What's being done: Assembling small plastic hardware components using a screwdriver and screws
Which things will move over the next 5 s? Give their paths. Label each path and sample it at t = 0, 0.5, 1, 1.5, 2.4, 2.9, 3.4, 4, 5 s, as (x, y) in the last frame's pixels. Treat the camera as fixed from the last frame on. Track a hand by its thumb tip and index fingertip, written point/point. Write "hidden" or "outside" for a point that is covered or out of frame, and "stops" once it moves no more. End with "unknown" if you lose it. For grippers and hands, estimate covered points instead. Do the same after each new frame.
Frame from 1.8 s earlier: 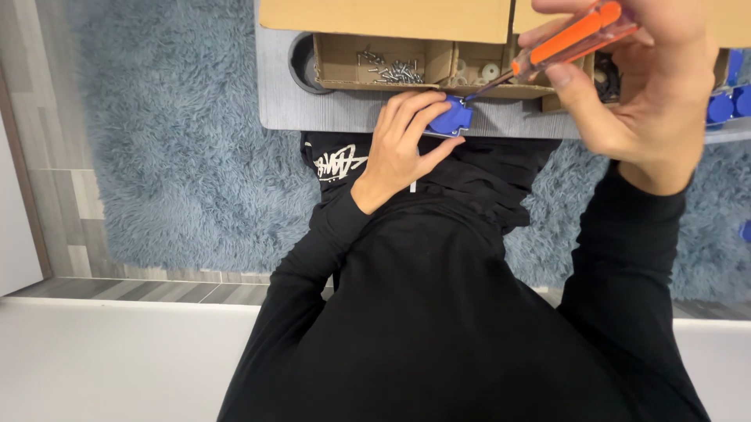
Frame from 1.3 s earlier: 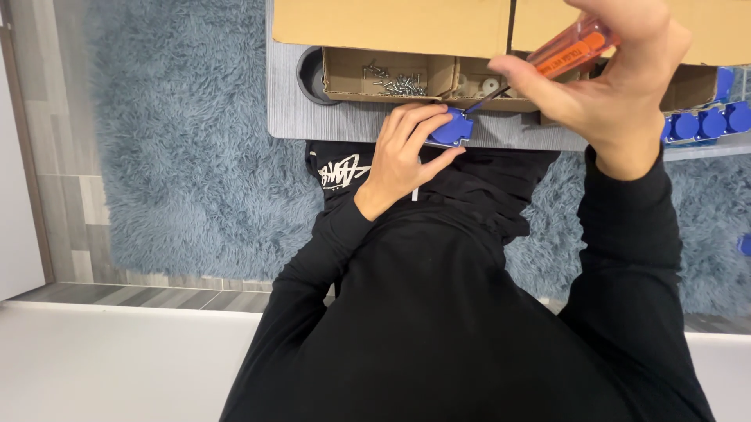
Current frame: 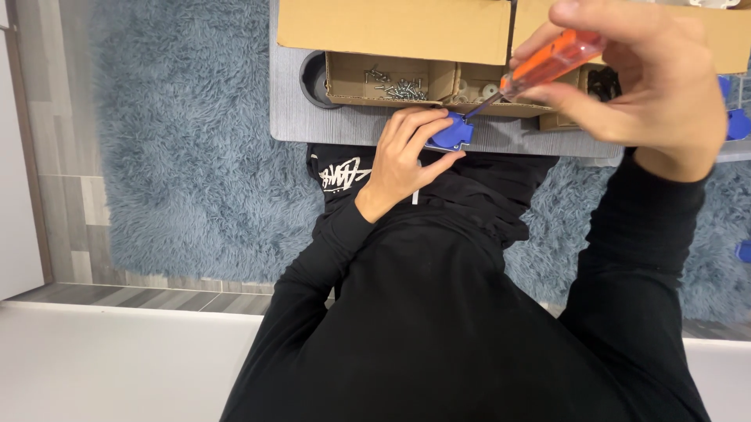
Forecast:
right hand: (533, 92)/(554, 12) (491, 92)/(557, 21) (500, 92)/(547, 13) (518, 89)/(537, 28) (537, 91)/(539, 19) (488, 71)/(551, 16) (536, 99)/(537, 39) (530, 90)/(531, 30) (486, 97)/(565, 36)

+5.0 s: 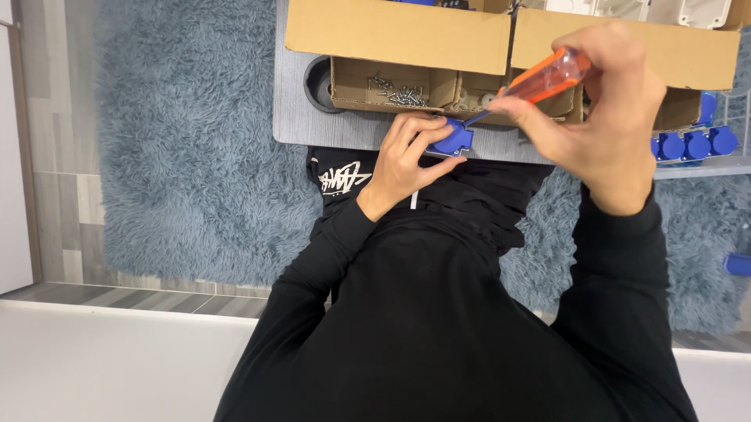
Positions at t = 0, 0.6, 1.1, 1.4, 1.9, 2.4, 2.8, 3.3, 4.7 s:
orange-handled screwdriver: (526, 88) (534, 95) (451, 84) (473, 89) (535, 111) (572, 126) (556, 140) (570, 141) (594, 141)
blue-lidded plastic socket box: (449, 137) (450, 138) (444, 143) (439, 149) (443, 142) stops
small silver screw: hidden hidden hidden hidden (402, 84) (419, 104) (415, 132) (417, 131) (468, 164)
left hand: (465, 155)/(448, 128) (465, 159)/(448, 131) (443, 161)/(443, 137) (452, 167)/(441, 137) (448, 165)/(436, 138) (444, 162)/(414, 127) (420, 137)/(420, 122) (410, 138)/(407, 134) (453, 174)/(442, 153)
right hand: (489, 104)/(567, 47) (550, 96)/(622, 66) (453, 94)/(480, 75) (475, 99)/(509, 79) (577, 118)/(625, 112) (632, 134)/(665, 126) (620, 143)/(653, 131) (635, 144)/(669, 132) (647, 135)/(648, 104)

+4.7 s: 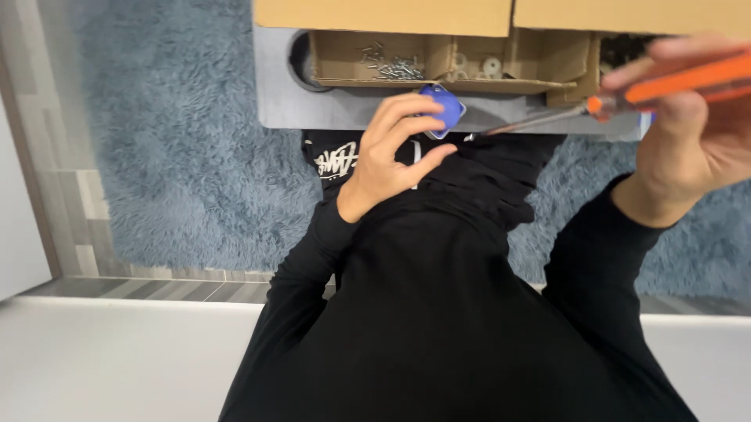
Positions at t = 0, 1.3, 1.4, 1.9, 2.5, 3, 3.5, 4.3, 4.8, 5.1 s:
orange-handled screwdriver: (616, 102) (565, 59) (565, 57) (554, 58) (551, 61) (545, 60) (541, 65) (540, 62) (543, 67) (534, 63)
small silver screw: (469, 137) (473, 108) stops
left hand: (455, 147)/(442, 126) (454, 131)/(445, 111) stops
right hand: (683, 90)/(685, 52) (507, 59)/outside (503, 70)/outside (552, 90)/outside (511, 71)/outside (522, 88)/outside (495, 76)/(562, 1) (490, 61)/outside (541, 92)/(553, 19) (494, 61)/(556, 2)

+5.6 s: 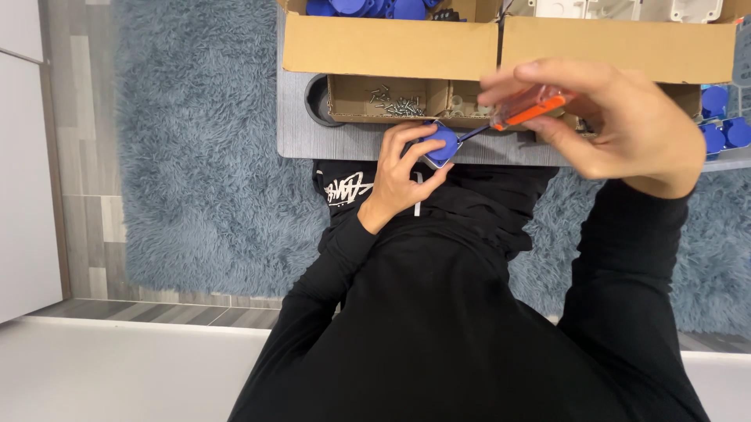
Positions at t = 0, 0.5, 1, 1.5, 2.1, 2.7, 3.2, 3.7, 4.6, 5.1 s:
orange-handled screwdriver: (514, 113) (513, 103) (516, 115) (507, 111) (520, 122) (512, 120) (516, 111) (511, 117) (496, 108) (498, 118)
right hand: (531, 120)/(519, 74) (481, 104)/(532, 57) (523, 123)/(515, 75) (477, 113)/(516, 68) (535, 126)/(518, 90) (511, 131)/(508, 86) (480, 117)/(517, 105) (491, 134)/(521, 81) (469, 113)/(494, 70) (484, 130)/(490, 84)

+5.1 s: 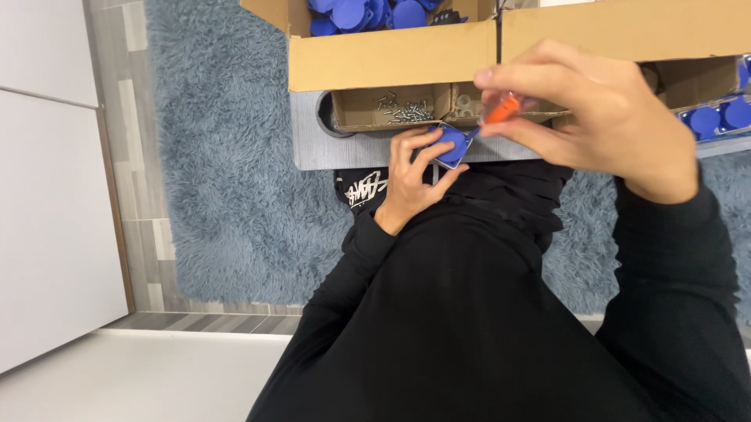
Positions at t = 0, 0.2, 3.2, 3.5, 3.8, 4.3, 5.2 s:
orange-handled screwdriver: (495, 113) (500, 103) (518, 118) (519, 120) (508, 118) (524, 116) (481, 101)
right hand: (484, 126)/(482, 80) (466, 90)/(492, 54) (461, 133)/(521, 119) (527, 128)/(499, 114) (479, 146)/(515, 110) (498, 123)/(516, 111) (478, 102)/(500, 92)

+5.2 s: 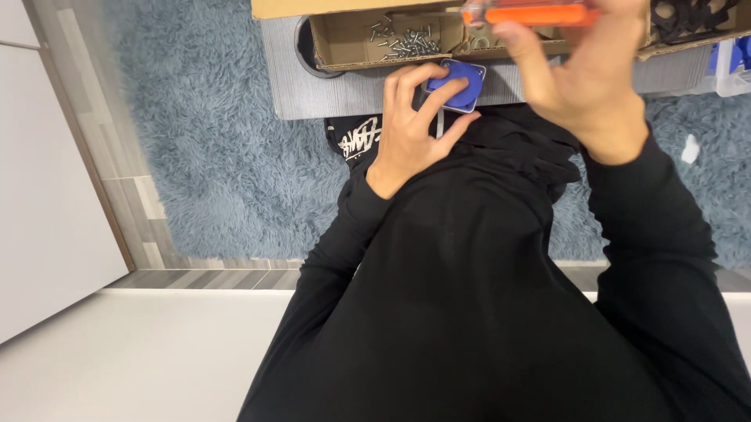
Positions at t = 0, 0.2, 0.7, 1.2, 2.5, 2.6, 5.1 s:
orange-handled screwdriver: (502, 14) (485, 14) (501, 12) (609, 44) (597, 60) (594, 62) (537, 24)
blue-lidded plastic socket box: (458, 86) (457, 86) (448, 90) stops
small silver screw: (481, 70) (478, 67) (439, 65) (432, 66) (432, 66) (432, 66) hidden
small silver screw: hidden hidden (389, 19) (413, 55) (404, 83) (404, 85) (475, 72)
left hand: (476, 109)/(463, 82) (456, 110)/(461, 82) (461, 114)/(441, 89) (396, 81)/(382, 51) (402, 89)/(392, 86) (404, 90)/(393, 88) (467, 103)/(453, 88)
right hand: (499, 16)/outside (484, 24)/outside (524, 15)/outside (705, 31)/outside (698, 46)/(666, 36) (695, 54)/(680, 32) (559, 37)/(540, 8)

